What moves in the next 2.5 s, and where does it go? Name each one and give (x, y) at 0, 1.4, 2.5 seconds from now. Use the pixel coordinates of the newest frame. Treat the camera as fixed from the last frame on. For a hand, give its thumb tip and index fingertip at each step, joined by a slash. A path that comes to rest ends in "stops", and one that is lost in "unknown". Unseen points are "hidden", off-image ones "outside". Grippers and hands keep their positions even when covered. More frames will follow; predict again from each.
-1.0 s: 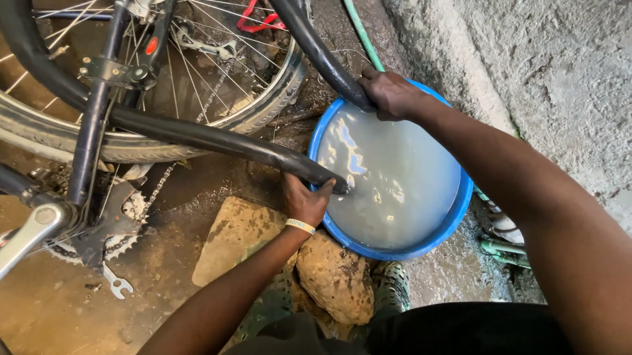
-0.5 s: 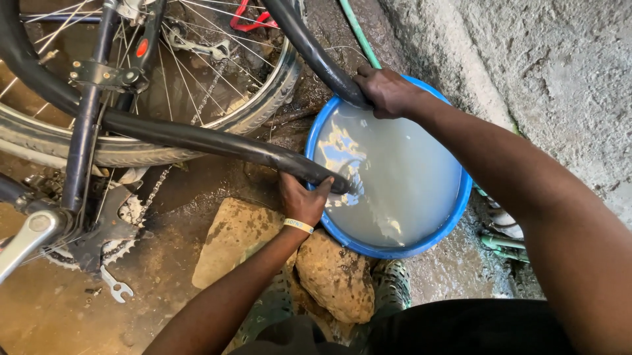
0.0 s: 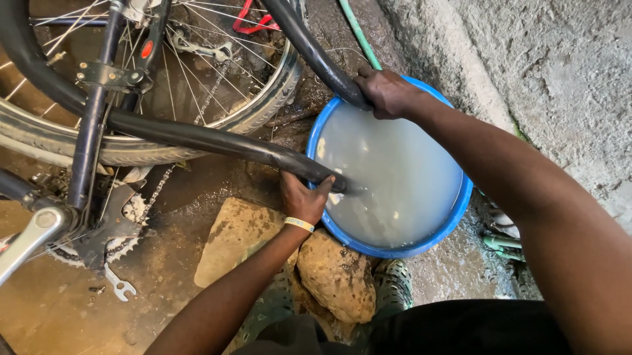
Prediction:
black bicycle inner tube: (279, 158) (276, 176) (250, 176)
left hand: (330, 180)/(302, 170) (305, 197)/(276, 182) (202, 164)/(177, 162)
right hand: (381, 107)/(362, 91) outside (410, 127)/(433, 98)

